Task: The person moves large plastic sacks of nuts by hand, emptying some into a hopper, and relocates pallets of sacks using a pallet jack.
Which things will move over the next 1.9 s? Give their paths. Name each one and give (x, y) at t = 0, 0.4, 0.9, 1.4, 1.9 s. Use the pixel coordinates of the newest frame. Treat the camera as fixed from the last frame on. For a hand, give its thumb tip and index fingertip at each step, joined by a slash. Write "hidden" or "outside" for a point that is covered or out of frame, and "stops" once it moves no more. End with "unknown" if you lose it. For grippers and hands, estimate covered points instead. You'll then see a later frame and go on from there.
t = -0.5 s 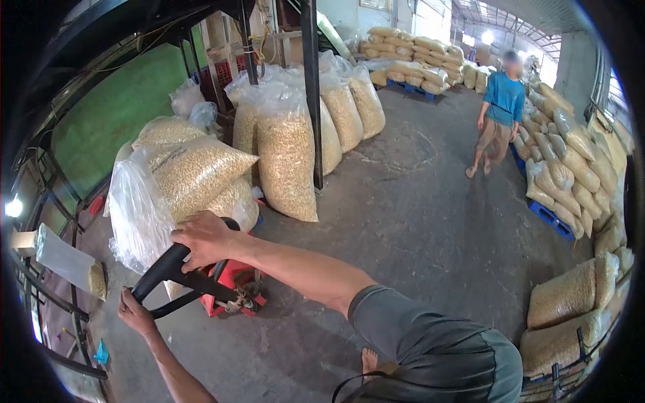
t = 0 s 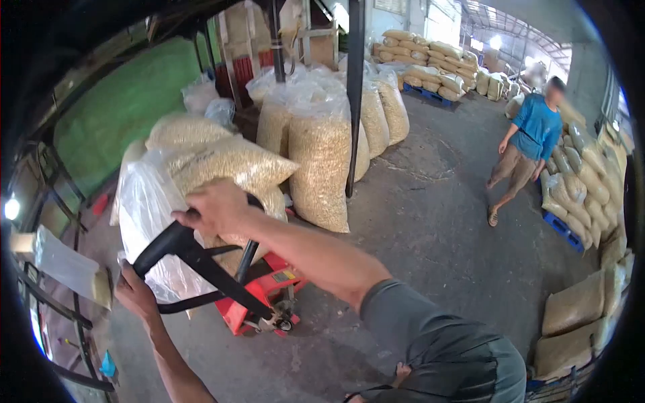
red pallet jack with black handle: (252, 297) (234, 291) (233, 289) (245, 289) (245, 286)
pallet load of plastic nut sacks: (200, 196) (185, 203) (187, 209) (201, 204) (204, 201)
left hand: (124, 260)/(130, 266) (119, 226)/(125, 233) (119, 217)/(126, 225) stops
right hand: (178, 213)/(204, 207) (172, 182)/(186, 178) (305, 326)/(307, 304) (389, 395)/(398, 396) (383, 379)/(389, 382)

